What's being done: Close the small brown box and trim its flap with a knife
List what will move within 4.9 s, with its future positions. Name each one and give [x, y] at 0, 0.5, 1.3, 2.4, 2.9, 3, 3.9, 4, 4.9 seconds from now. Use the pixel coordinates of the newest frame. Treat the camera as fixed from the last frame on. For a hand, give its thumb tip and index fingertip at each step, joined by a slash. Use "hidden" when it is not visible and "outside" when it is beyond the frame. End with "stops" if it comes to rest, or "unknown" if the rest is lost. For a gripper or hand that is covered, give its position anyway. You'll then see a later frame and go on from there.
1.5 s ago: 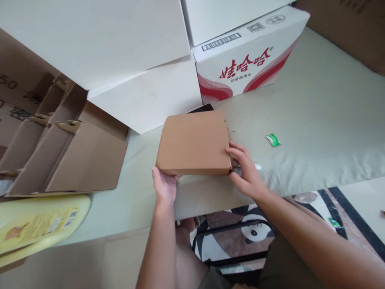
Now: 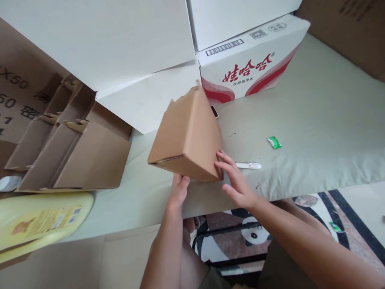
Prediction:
small brown cardboard box: [188, 136] [196, 147] [191, 143] [193, 150] [178, 143] [178, 141] [189, 138] stops
white utility knife: [247, 165] [247, 165] [247, 165] [247, 165] [234, 161] [234, 163] [235, 164] [236, 165] [229, 173]
left hand: [185, 174]/[185, 161] [180, 173]/[197, 181] [162, 166]/[158, 154] [174, 190]/[155, 164] [171, 173]/[145, 157] [173, 172]/[147, 156] [185, 171]/[159, 154] [185, 170]/[160, 154] [190, 169]/[163, 153]
right hand: [221, 186]/[212, 163] [246, 161]/[235, 157] [226, 169]/[226, 143] [234, 164]/[224, 144] [232, 164]/[232, 159] [231, 163]/[231, 162] [224, 158]/[223, 163] [225, 158]/[223, 163] [217, 165]/[217, 171]

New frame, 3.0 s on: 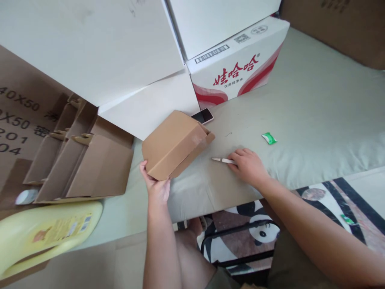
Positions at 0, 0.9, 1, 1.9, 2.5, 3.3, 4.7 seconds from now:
small brown cardboard box: [176, 145] [185, 141] [185, 141] [186, 140] [186, 140] [188, 139] [190, 138]
white utility knife: [229, 161] [228, 162] [228, 163] [222, 172] [221, 173] [219, 176] [216, 168]
left hand: [173, 175]/[148, 162] [184, 172]/[159, 159] [184, 172]/[159, 159] [188, 170]/[162, 158] [189, 170]/[162, 158] [191, 170]/[164, 157] [188, 170]/[162, 156]
right hand: [229, 162]/[229, 161] [221, 157]/[220, 163] [222, 157]/[220, 163] [215, 165]/[215, 171] [214, 167]/[214, 173] [214, 171]/[216, 179] [216, 171]/[217, 178]

